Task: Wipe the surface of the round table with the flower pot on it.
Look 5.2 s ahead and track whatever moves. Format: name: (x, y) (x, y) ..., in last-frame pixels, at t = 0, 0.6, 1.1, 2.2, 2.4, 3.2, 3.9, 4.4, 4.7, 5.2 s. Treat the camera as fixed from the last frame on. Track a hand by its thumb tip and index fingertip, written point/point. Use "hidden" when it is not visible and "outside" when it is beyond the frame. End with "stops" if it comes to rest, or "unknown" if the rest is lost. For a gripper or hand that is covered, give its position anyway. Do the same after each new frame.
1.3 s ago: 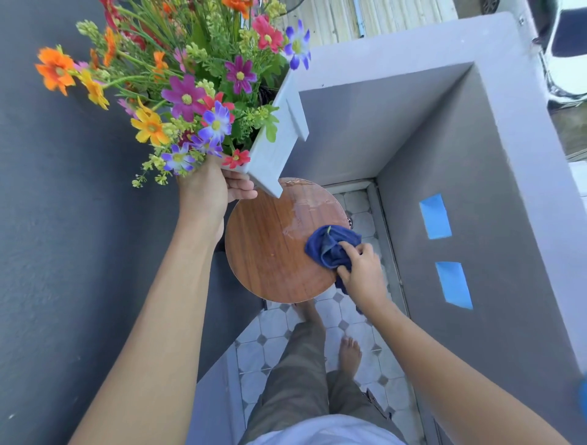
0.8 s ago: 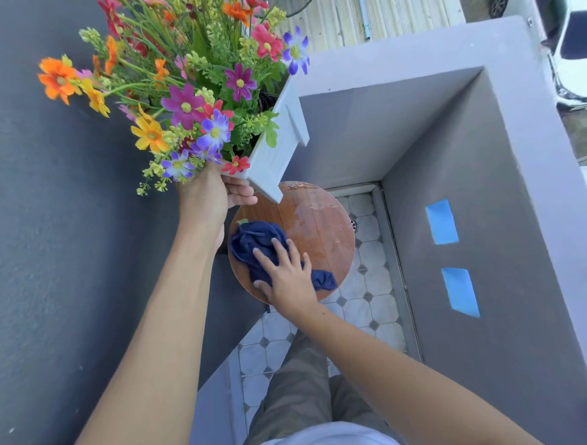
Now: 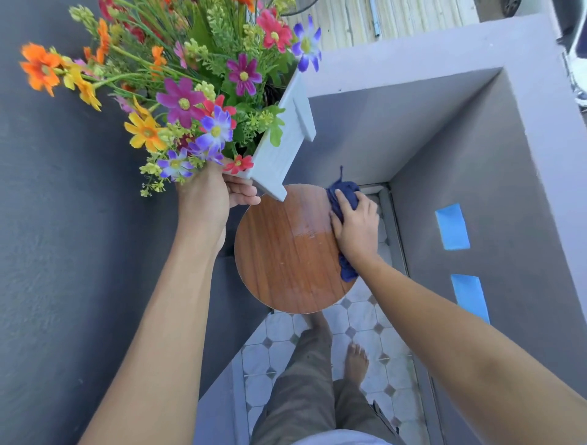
white planter with colorful flowers: (216, 99) (216, 101) (219, 99) (215, 86) (214, 84) (215, 81) (224, 86) (254, 115) (258, 178) (273, 223)
dark blue cloth: (344, 206) (284, 242) (353, 227) (313, 212) (314, 238) (326, 239) (268, 219) (330, 267) (383, 310) (408, 346)
left hand: (228, 165)/(256, 177) (226, 168)/(245, 175) (228, 165)/(248, 171) (220, 154)/(240, 161) (222, 153)/(241, 157) (228, 151)/(245, 152) (230, 153)/(249, 159) (256, 192)/(280, 194) (276, 264)/(296, 258) (316, 313)/(336, 314)
right hand: (334, 214)/(342, 195) (269, 282)/(264, 267) (343, 256)/(344, 239) (304, 236)/(308, 207) (308, 266)/(306, 236) (343, 233)/(334, 230) (243, 244)/(239, 233) (339, 293)/(329, 275) (395, 294)/(394, 294) (430, 332)/(420, 327)

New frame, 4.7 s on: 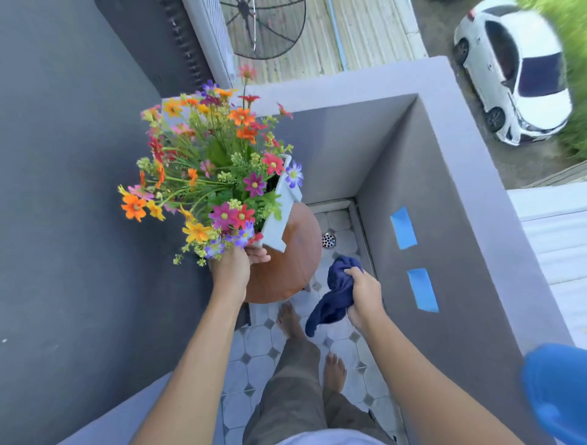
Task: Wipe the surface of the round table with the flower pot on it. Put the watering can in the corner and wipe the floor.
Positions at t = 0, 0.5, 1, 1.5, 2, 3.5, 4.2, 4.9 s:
white planter with colorful flowers: (227, 184) (242, 222) (251, 218) (251, 218) (251, 218) (251, 218) hidden hidden
dark blue cloth: (337, 292) (352, 313) (390, 327) outside outside (371, 244) (352, 222) (332, 220)
blue watering can: (559, 390) (559, 390) (559, 390) (559, 390) outside (338, 248) (335, 237) (335, 241)
left hand: (237, 246)/(254, 240) (275, 292)/(290, 289) (320, 285)/(313, 302) outside outside (340, 238)/(343, 249) (333, 227)/(333, 233) (330, 216)/(326, 217)
right hand: (346, 277)/(345, 277) (368, 298)/(360, 295) (403, 317)/(401, 306) outside outside (372, 243)/(375, 243) (353, 217)/(353, 216) (339, 216)/(339, 212)

